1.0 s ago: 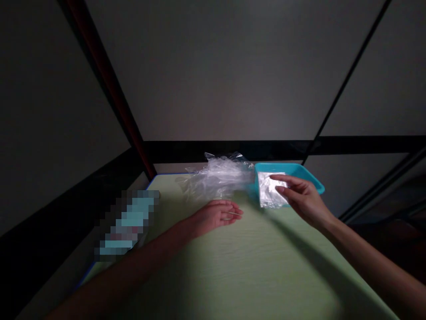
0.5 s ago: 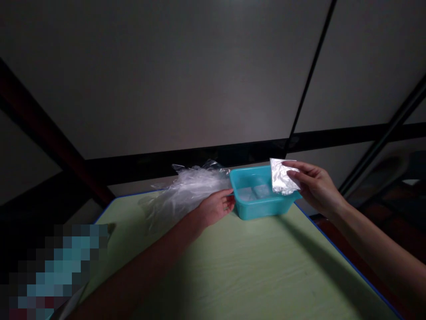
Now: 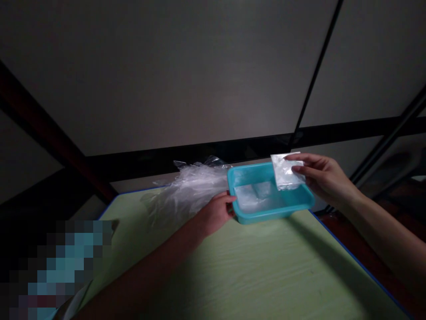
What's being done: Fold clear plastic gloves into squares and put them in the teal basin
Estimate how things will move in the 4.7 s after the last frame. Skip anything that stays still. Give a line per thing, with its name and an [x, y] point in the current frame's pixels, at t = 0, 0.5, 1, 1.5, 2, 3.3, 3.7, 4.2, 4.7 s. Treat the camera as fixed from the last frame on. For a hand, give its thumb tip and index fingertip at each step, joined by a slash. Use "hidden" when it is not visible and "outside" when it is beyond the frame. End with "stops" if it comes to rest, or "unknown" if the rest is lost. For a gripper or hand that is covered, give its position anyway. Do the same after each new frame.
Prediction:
folded clear plastic glove: [287, 172] [262, 236] [253, 258] [255, 259] [254, 258] [263, 194] [263, 194] [263, 194] hidden
teal plastic basin: [270, 194] [264, 249] [253, 251] [254, 254] [257, 254] [268, 208] [268, 190] stops
left hand: [237, 201]/[241, 193] [213, 250]/[220, 234] [206, 254]/[215, 236] [205, 257]/[209, 244] [206, 260]/[217, 237] [230, 221]/[234, 211] [260, 206]/[254, 203] [271, 199]/[262, 206] [254, 231]/[254, 220]
right hand: [292, 167]/[288, 159] [267, 216]/[252, 223] [268, 242]/[257, 255] [266, 240]/[257, 249] [268, 251]/[243, 243] [281, 189]/[269, 187] [296, 170]/[299, 161] [286, 168]/[285, 162] [287, 155]/[289, 147]

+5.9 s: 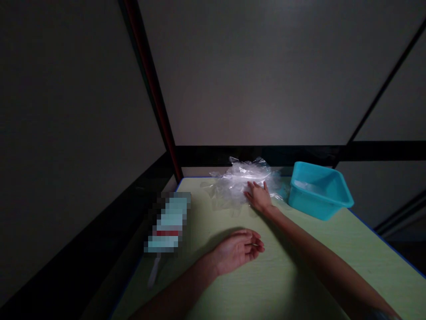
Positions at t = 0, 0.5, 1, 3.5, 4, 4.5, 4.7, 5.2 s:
unfolded clear plastic glove: [248, 188] [247, 193] [252, 253] [245, 270] stops
left hand: [254, 237]/[258, 238] [244, 226]/[251, 224] [228, 212]/[245, 217] unknown
right hand: [246, 191]/[247, 184] [248, 193]/[243, 189] [270, 233]/[254, 228] unknown

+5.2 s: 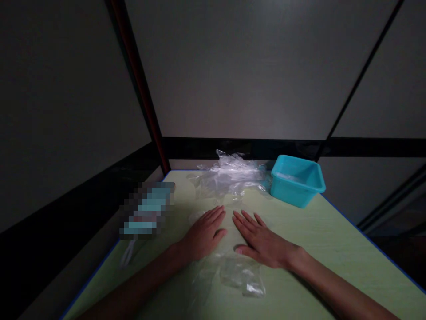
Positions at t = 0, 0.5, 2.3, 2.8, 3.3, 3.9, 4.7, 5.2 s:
unfolded clear plastic glove: [228, 256] [229, 259] hidden [235, 228] [235, 229] [235, 232] [237, 248] [236, 261]
left hand: [225, 230]/[229, 214] [219, 229]/[226, 231] unknown
right hand: [236, 253]/[233, 220] [233, 236]/[226, 215] unknown

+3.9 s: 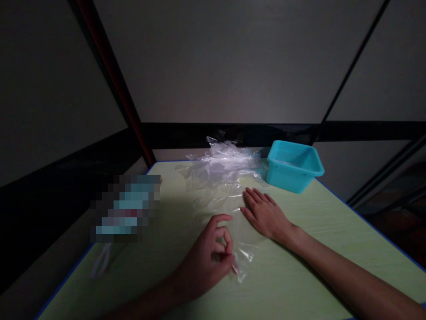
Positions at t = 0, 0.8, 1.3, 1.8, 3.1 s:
unfolded clear plastic glove: [230, 224] [232, 240] [230, 252] [231, 254] [236, 249]
left hand: [232, 258]/[234, 222] [216, 222]/[219, 221] [215, 227]/[221, 211] [217, 219]/[221, 204] [218, 229]/[218, 204]
right hand: [242, 209]/[244, 193] [242, 214]/[240, 194] [227, 245]/[222, 211] [225, 224]/[216, 206] [245, 221]/[245, 195]

